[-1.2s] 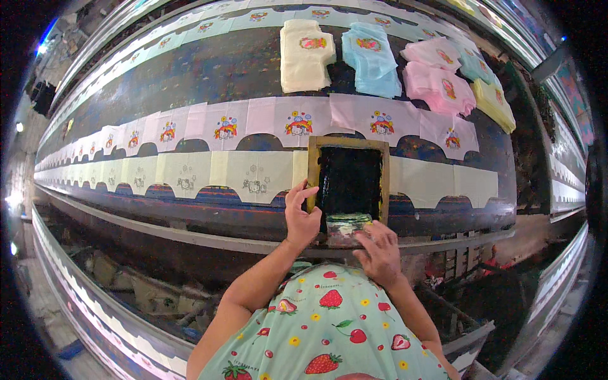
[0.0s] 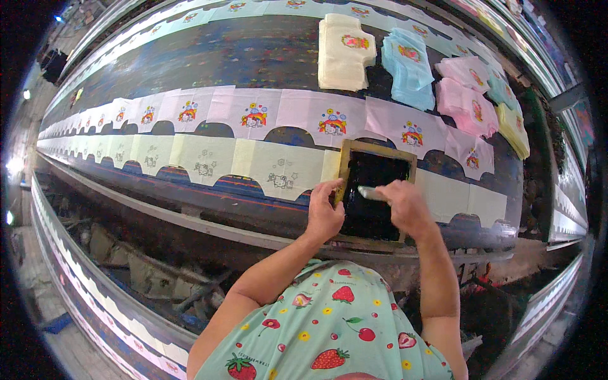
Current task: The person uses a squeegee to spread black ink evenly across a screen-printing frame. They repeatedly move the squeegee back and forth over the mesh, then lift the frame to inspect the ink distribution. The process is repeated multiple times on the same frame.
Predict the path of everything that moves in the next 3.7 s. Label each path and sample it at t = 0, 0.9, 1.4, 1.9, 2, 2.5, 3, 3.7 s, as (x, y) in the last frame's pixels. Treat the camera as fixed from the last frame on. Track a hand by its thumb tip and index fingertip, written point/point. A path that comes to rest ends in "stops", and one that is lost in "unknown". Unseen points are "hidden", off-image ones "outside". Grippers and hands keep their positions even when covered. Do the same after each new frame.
wooden screen-printing frame with black ink: (375, 193) (374, 194) (428, 204) (432, 205) stops
ink-stained squeegee: (374, 194) (368, 238) (422, 242) (432, 241) (432, 241) (442, 206) (441, 195) (433, 242)
left hand: (338, 203)/(340, 181) (333, 209)/(341, 192) (396, 217)/(406, 204) (404, 218)/(411, 204) (405, 218)/(412, 204) (407, 212)/(405, 190) (403, 213)/(404, 189) (406, 217)/(412, 194)
right hand: (392, 200)/(380, 190) (391, 244)/(399, 230) (440, 250)/(445, 239) (432, 259)/(434, 247) (433, 254)/(432, 242) (452, 210)/(445, 205) (453, 203)/(443, 193) (434, 259)/(434, 244)

